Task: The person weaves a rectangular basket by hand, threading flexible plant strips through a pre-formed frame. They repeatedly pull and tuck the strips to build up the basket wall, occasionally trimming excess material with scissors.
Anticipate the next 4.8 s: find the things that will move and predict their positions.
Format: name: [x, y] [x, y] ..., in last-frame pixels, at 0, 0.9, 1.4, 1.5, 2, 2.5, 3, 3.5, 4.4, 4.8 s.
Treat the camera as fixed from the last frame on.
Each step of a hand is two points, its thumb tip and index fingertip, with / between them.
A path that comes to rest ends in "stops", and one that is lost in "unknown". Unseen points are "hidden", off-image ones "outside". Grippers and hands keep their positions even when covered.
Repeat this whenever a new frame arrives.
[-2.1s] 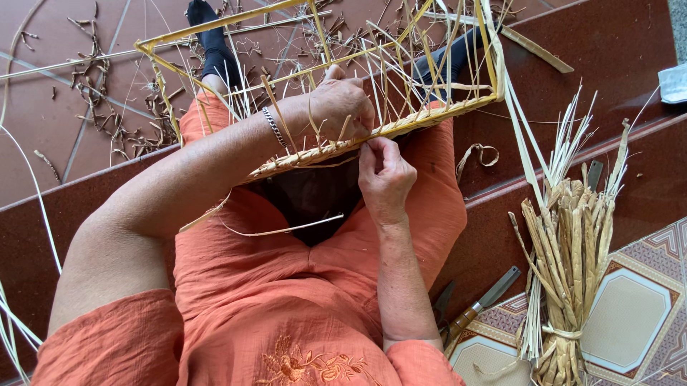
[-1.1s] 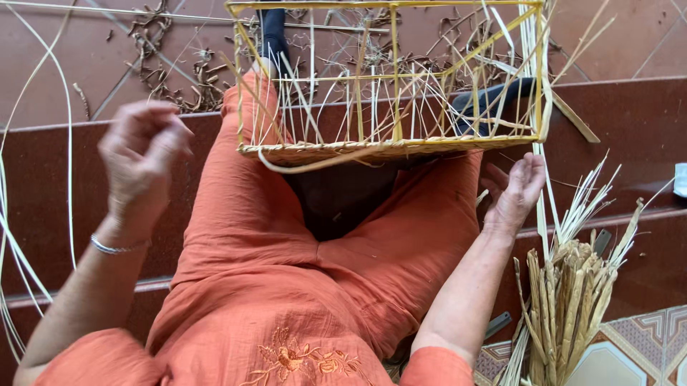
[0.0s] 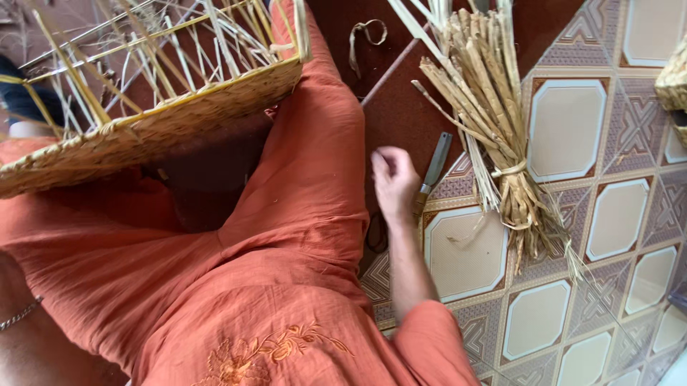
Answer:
rectangular woven basket with yellow frame: [150, 91] [124, 75] [124, 59] [118, 60] [133, 64] [131, 78] stops
black scissors: [376, 231] [365, 179] [110, 193] [95, 197] [33, 221] [95, 211] [372, 153] [371, 181] [376, 187] [376, 187]
right hand: [373, 159]/[376, 155] [404, 162]/[389, 132] [232, 133]/[220, 111] [226, 132]/[215, 112] [193, 134]/[212, 147] [223, 167]/[216, 145] [384, 158]/[397, 134] [369, 188]/[379, 177] [403, 161]/[396, 164] [455, 174]/[437, 168]

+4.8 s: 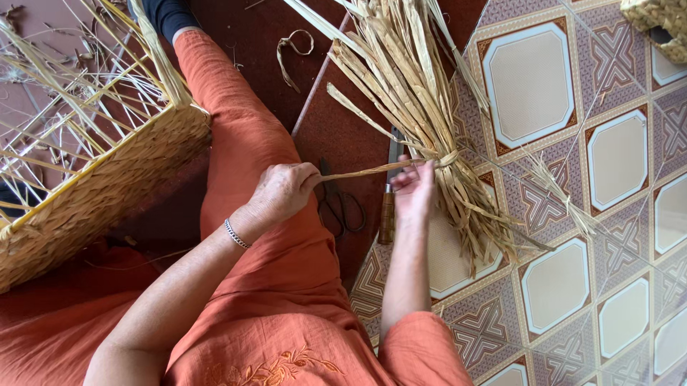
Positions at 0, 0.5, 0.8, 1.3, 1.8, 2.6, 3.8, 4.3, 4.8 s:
thin tan plant strip: [370, 170] [305, 175] [312, 191] [280, 133] [273, 151] [268, 134] [280, 172] [280, 181] [268, 190]
left hand: [319, 177]/[315, 179] [230, 214]/[232, 213] [252, 234]/[256, 237] [234, 220]/[234, 208] [236, 230]/[240, 227] [260, 158]/[265, 154] [232, 265]/[239, 280] [227, 297]/[240, 307] [216, 304]/[222, 299]
right hand: [429, 158]/[409, 157] [429, 160]/[425, 164] [310, 181]/[299, 182] [243, 174]/[240, 171] [267, 121]/[267, 121] [248, 123]/[250, 126] [316, 57]/[313, 63] [322, 55]/[317, 62] [307, 57]/[304, 58]

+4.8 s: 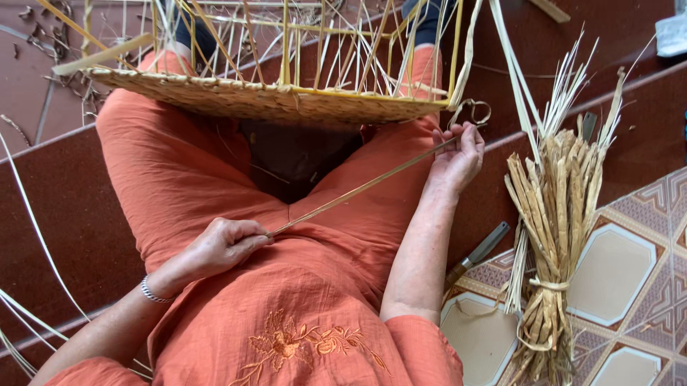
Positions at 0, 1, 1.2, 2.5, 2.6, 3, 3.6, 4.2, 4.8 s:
rectangular woven basket with yellow frame: [279, 64] [279, 64] [286, 47] [285, 70] [285, 68] [300, 69] [291, 55] [288, 54] [326, 62]
thin tan plant strip: [363, 188] [307, 198] [303, 183] [425, 170] [444, 183] [462, 241] [469, 230] stops
left hand: [266, 239]/[268, 239] [275, 136]/[278, 128] [287, 107]/[301, 92] [270, 83]/[270, 84] [270, 87]/[266, 88] [234, 82]/[227, 79] [205, 73]/[206, 70] [211, 70]/[204, 68] [373, 184]/[382, 172]
right hand: [477, 126]/[472, 125] [336, 120]/[332, 118] [310, 122]/[309, 125] [571, 186]/[563, 179] [579, 221]/[568, 214] [539, 314]/[537, 310] [513, 224]/[519, 224] [524, 213]/[528, 213] [482, 231]/[478, 232]

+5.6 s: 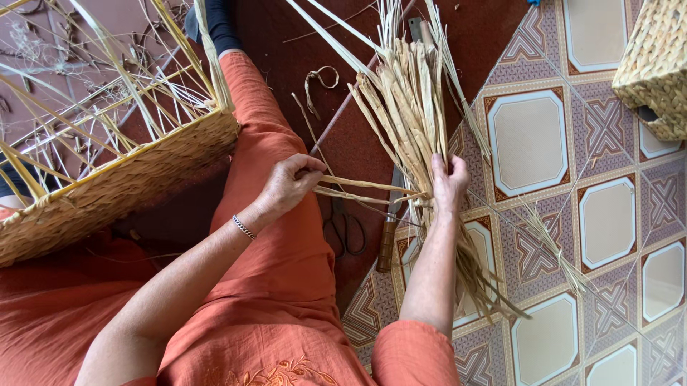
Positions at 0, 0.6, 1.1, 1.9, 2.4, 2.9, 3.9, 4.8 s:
tied bundle of dried plant strips: [421, 145] [390, 159] [380, 160] [375, 168] [422, 167] [415, 171] stops
long tan plant strip: hidden hidden hidden [347, 179] [320, 177] [270, 200] [293, 144] [298, 134]
left hand: [326, 172]/[329, 165] [357, 151]/[360, 144] [369, 161]/[367, 148] [335, 150]/[342, 153] [218, 159]/[233, 157] [172, 221]/[182, 215] [255, 195]/[256, 190] [278, 157]/[288, 177]
right hand: [435, 153]/[438, 156] [413, 178]/[410, 185] [386, 196]/[391, 196] [371, 210]/[394, 183] [441, 203]/[458, 186] [349, 216]/[337, 212] [296, 143]/[293, 141] [342, 58]/[332, 66]

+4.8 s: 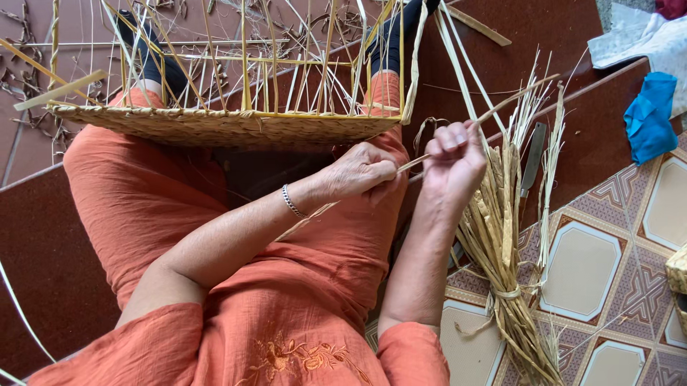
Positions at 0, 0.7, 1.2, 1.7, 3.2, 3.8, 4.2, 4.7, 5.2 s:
rectangular woven basket with yellow frame: [242, 80] [242, 80] [242, 80] [242, 80] [291, 86] [290, 79] [286, 82] [293, 82] [284, 78]
long tan plant strip: [413, 163] [432, 175] [411, 179] [392, 186] [278, 219] [279, 223] [272, 183] [287, 225] [317, 179]
left hand: [391, 173]/[388, 191] [336, 217]/[329, 237] [305, 234]/[303, 250] [265, 240]/[269, 240] [269, 114]/[269, 116] [262, 111]/[270, 114] [264, 116]/[271, 113] [264, 85]/[269, 94] [279, 123]/[278, 122]
right hand: [481, 125]/[471, 127] [547, 122]/[545, 119] [531, 116]/[525, 113] [546, 111]/[542, 108] [270, 121]/[271, 134] [267, 117]/[265, 127] [267, 121]/[262, 128] [278, 146]/[276, 149] [329, 181]/[322, 175]

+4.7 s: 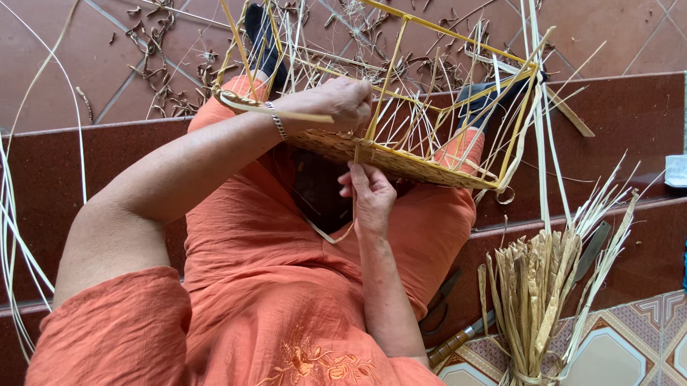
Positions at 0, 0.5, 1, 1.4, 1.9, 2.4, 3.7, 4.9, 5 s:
long tan plant strip: [338, 238] [385, 206] [460, 222] [412, 267] [351, 264] [365, 164] [451, 58] [414, 127] [402, 142]
left hand: [362, 107]/[362, 115] [367, 145]/[366, 144] [357, 156]/[361, 153] [368, 144]/[385, 130] [378, 147]/[378, 131] [382, 136]/[367, 138] [376, 142]/[382, 135] [376, 152]/[390, 122] [371, 153]/[370, 141]
right hand: [356, 164]/[351, 165] [397, 213]/[391, 205] [520, 276]/[504, 258] [469, 249]/[447, 252] [403, 190]/[377, 197] [368, 159]/[376, 156] [369, 156]/[379, 156] [338, 198]/[343, 197] [331, 209]/[334, 205]

